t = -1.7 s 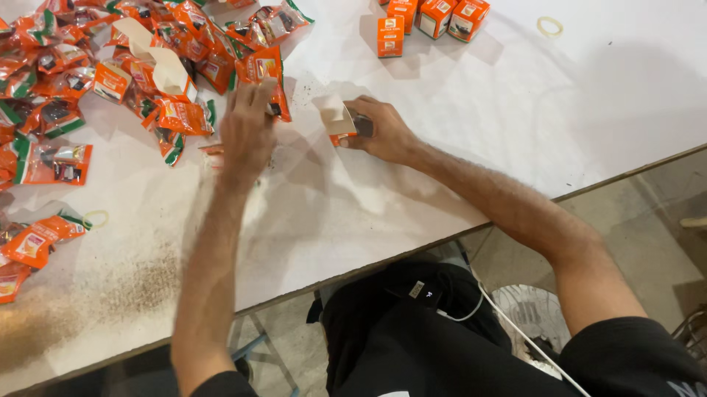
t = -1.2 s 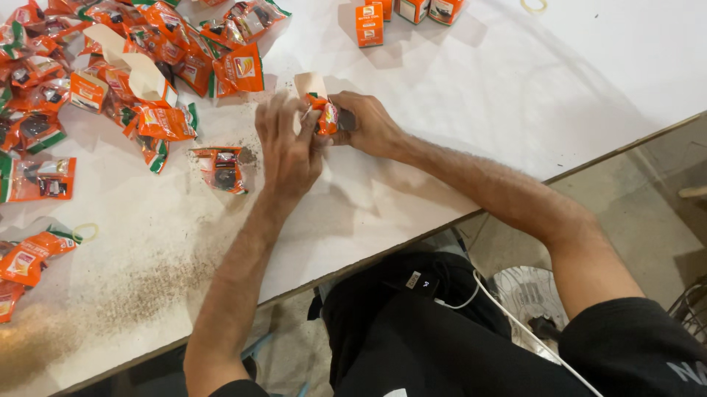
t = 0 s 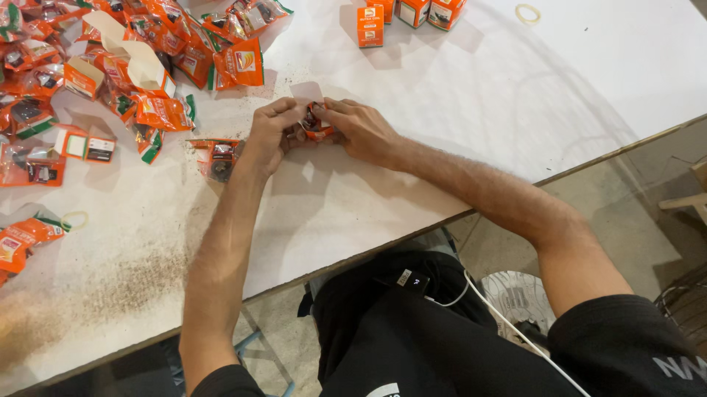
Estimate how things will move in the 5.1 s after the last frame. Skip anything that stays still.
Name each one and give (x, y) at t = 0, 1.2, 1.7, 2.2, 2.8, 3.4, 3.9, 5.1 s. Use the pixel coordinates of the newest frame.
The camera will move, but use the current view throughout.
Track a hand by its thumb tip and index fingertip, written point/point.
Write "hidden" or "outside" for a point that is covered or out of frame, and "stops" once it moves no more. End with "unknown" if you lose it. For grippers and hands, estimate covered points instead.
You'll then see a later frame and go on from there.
small orange carton: (149, 71) (149, 71) (288, 90) (318, 130) (323, 130) (310, 133) (312, 138) (324, 47)
orange and green plastic packet: (219, 158) (219, 158) (219, 158) (247, 154) (312, 127) hidden hidden hidden
left hand: (300, 108)/(303, 109) (309, 136)/(307, 117) (293, 113)/(294, 104) (257, 158)/(247, 146) (310, 134)/(310, 125) (306, 121)/(300, 120) (310, 128)/(308, 123) (102, 147)/(74, 143)
right hand: (337, 136)/(314, 107) (336, 114)/(320, 86) (310, 148)/(313, 78) (328, 145)/(320, 110) (323, 151)/(317, 113) (329, 154)/(311, 111) (333, 155)/(314, 124) (325, 127)/(315, 82)

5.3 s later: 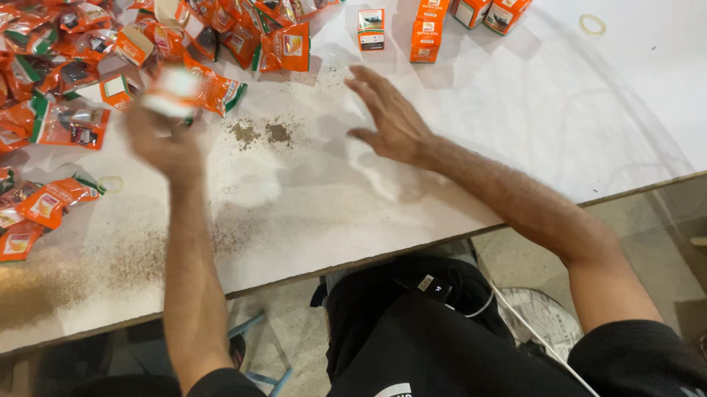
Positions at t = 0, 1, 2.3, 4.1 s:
small orange carton: (175, 92) (371, 119) (356, 128) hidden
orange and green plastic packet: (285, 47) (354, 113) hidden hidden
left hand: (181, 112)/(178, 93) (355, 126)/(354, 103) (346, 114)/(350, 105) (152, 77)/(105, 62)
right hand: (351, 138)/(348, 80) (361, 144)/(362, 107) (369, 143)/(354, 109) (431, 35)/outside

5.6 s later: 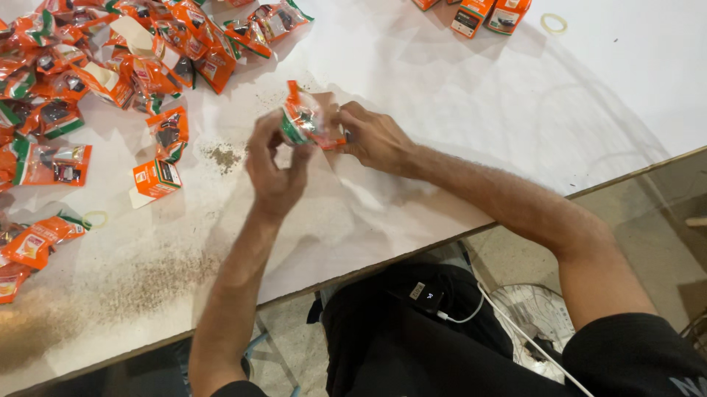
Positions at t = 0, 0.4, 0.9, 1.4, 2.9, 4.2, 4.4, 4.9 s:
small orange carton: (337, 130) (337, 133) (333, 135) (331, 138) (371, 62) (409, 23) stops
small orange carton: (156, 179) (156, 179) (156, 179) (156, 179) (156, 179) (331, 135) (336, 140) (317, 143)
orange and green plastic packet: (306, 119) (328, 128) (326, 127) hidden hidden hidden hidden hidden
orange and green plastic packet: (169, 132) (169, 132) (169, 132) (169, 132) (169, 132) (320, 136) (330, 141) hidden
left hand: (310, 148)/(278, 115) (326, 132)/(326, 121) (334, 123)/(328, 115) (315, 119)/(316, 118) (211, 157)/(147, 132) (324, 147)/(317, 126) (317, 137)/(319, 134) (310, 122)/(308, 123)
right hand: (336, 152)/(337, 123) (337, 152)/(341, 115) (345, 153)/(343, 110) (354, 151)/(330, 119) (363, 112)/(356, 66) (331, 158)/(321, 122) (328, 159)/(320, 123) (338, 161)/(315, 124)

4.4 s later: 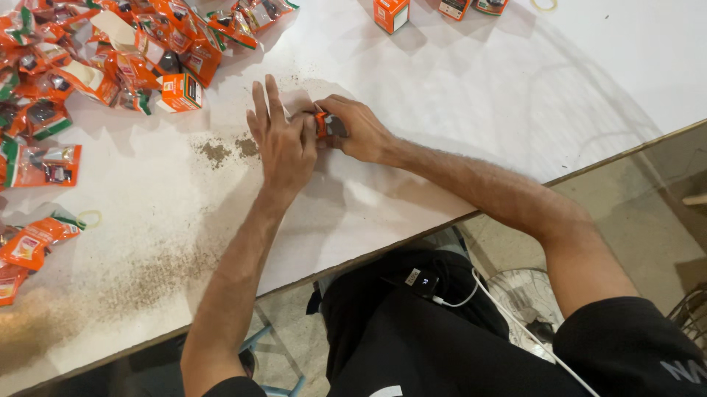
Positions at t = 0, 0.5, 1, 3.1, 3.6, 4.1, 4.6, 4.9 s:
small orange carton: (327, 125) (308, 129) (308, 131) (369, 9) stops
small orange carton: (181, 92) (181, 92) (181, 92) (315, 76) (324, 104) (324, 110) (319, 115) (314, 117)
orange and green plastic packet: (265, 12) (265, 12) (265, 12) outside (270, 84) (310, 104) (308, 112) (305, 109)
left hand: (309, 123)/(311, 120) (300, 108)/(299, 110) (302, 116)/(305, 111) outside (286, 94)/(266, 87) (318, 111)/(313, 102) (308, 110)/(291, 91) (310, 106)/(304, 100)
right hand: (321, 145)/(311, 109) (331, 147)/(306, 110) (332, 143)/(312, 117) (321, 93)/(316, 46) (323, 123)/(321, 89) (324, 134)/(313, 95) stops

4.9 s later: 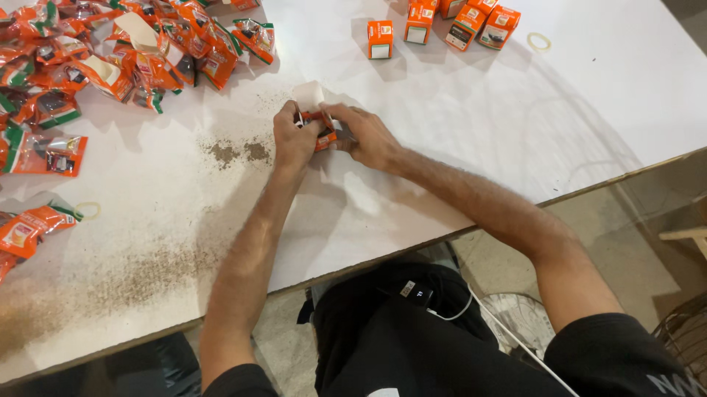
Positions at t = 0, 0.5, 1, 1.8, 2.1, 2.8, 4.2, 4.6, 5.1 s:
small orange carton: (320, 130) (324, 135) (335, 132) (335, 134) (335, 135) (330, 134) (330, 131) (329, 129) (325, 125)
left hand: (318, 119)/(313, 114) (314, 117)/(318, 116) (330, 140)/(328, 123) (333, 144)/(333, 134) (329, 147)/(328, 130) (333, 147)/(324, 127) (333, 146)/(323, 123) (331, 145)/(322, 122) (330, 139)/(319, 118)
right hand: (334, 147)/(322, 106) (342, 147)/(324, 118) (337, 146)/(341, 114) (339, 146)/(343, 125) (341, 148)/(340, 130) (344, 145)/(340, 127) (339, 144)/(338, 123) stops

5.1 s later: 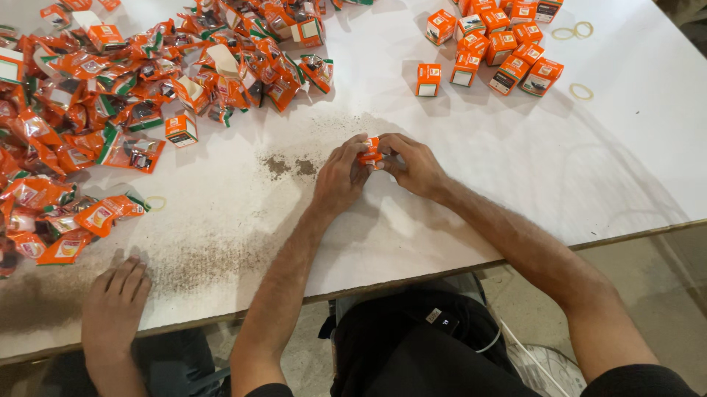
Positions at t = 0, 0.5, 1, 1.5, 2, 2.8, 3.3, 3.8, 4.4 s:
small orange carton: (428, 79) (428, 79) (428, 79) (438, 70) (452, 48) (452, 48) (452, 48) hidden hidden
small orange carton: (371, 152) (371, 151) (373, 151) (412, 88) (457, 69) stops
small orange carton: hidden hidden (243, 148) (315, 129) (376, 112) (377, 145) (381, 149) (367, 149) (368, 151)
orange and green plastic packet: (317, 73) (317, 73) (317, 73) (317, 73) (317, 73) (351, 121) (379, 139) (365, 143) (367, 145)
left hand: (371, 166)/(365, 146) (371, 167)/(365, 146) (367, 172)/(368, 149) (299, 135)/(270, 116) (346, 94)/(357, 64) (364, 127)/(352, 126) (370, 146)/(367, 141) (362, 143)/(361, 138) (352, 140)/(360, 138)
right hand: (378, 165)/(379, 150) (376, 164)/(377, 148) (382, 169)/(371, 159) (410, 106)/(407, 79) (374, 137)/(380, 105) (375, 166)/(377, 140) (373, 169)/(382, 141) (371, 167)/(378, 130) (381, 166)/(374, 149)

